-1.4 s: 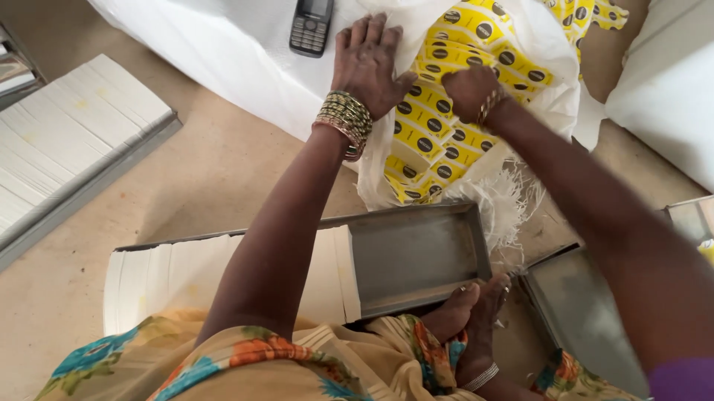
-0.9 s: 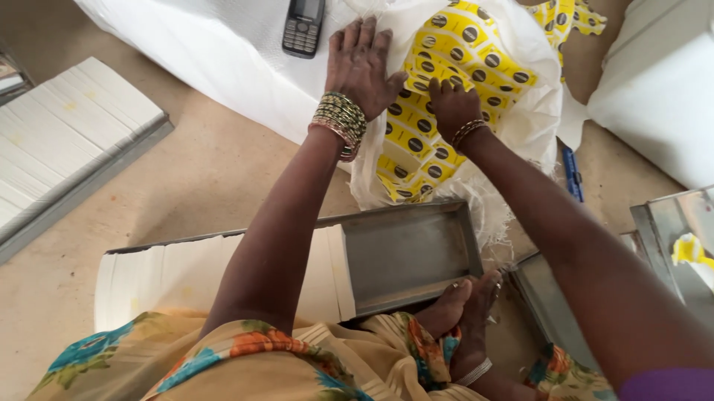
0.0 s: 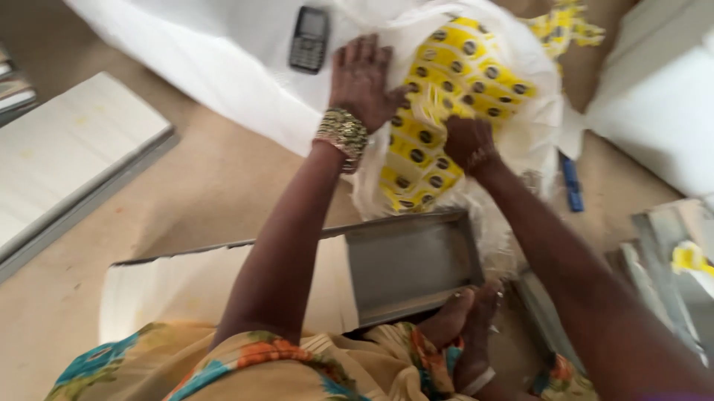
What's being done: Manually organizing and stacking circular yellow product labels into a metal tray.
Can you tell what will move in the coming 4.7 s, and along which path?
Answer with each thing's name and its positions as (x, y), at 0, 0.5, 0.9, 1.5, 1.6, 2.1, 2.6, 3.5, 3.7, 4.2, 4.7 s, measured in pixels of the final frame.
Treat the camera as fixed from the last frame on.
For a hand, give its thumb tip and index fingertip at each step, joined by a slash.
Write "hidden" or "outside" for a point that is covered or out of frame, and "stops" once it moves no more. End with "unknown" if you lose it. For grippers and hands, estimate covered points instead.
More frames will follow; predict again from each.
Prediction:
stack of yellow labels: (440, 111) (515, 149) (444, 214) (447, 232) (440, 224) (456, 220) (444, 228) (432, 236) (442, 226) (455, 215) (444, 236)
left hand: (411, 88)/(391, 43) (496, 185)/(471, 166) (428, 202)/(432, 188) (438, 227)/(440, 209) (439, 224)/(437, 206) (434, 210)/(429, 196) (429, 238)/(425, 212) (423, 244)/(422, 232) (444, 242)/(441, 230) (445, 233)/(436, 217) (444, 233)/(440, 217)
right hand: (454, 135)/(456, 130) (520, 174)/(525, 174) (468, 231)/(469, 211) (472, 211)/(468, 199) (464, 210)/(476, 194) (502, 205)/(491, 193) (456, 232)/(458, 211) (447, 242)/(448, 223) (458, 234)/(466, 213) (486, 212)/(498, 195) (468, 218)/(462, 203)

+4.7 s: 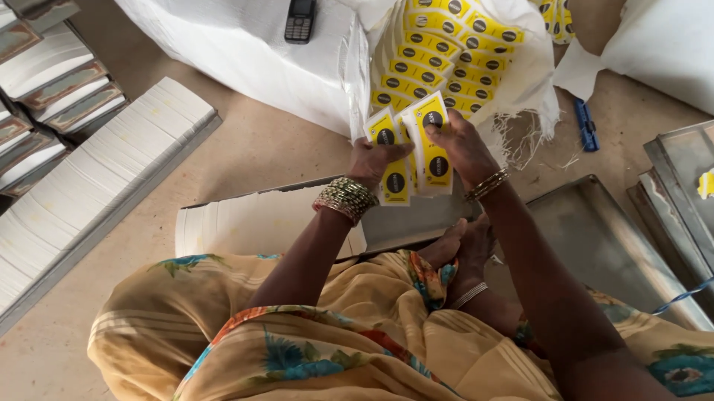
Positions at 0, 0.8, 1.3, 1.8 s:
stack of yellow labels: (413, 150) (414, 125) (436, 124) (498, 102)
left hand: (412, 147)/(410, 136) (409, 141)/(398, 116) (407, 108)/(413, 109) (352, 102)/(352, 107)
right hand: (428, 127)/(426, 119) (421, 136)/(439, 115) (466, 104)/(451, 93) (497, 81)/(479, 73)

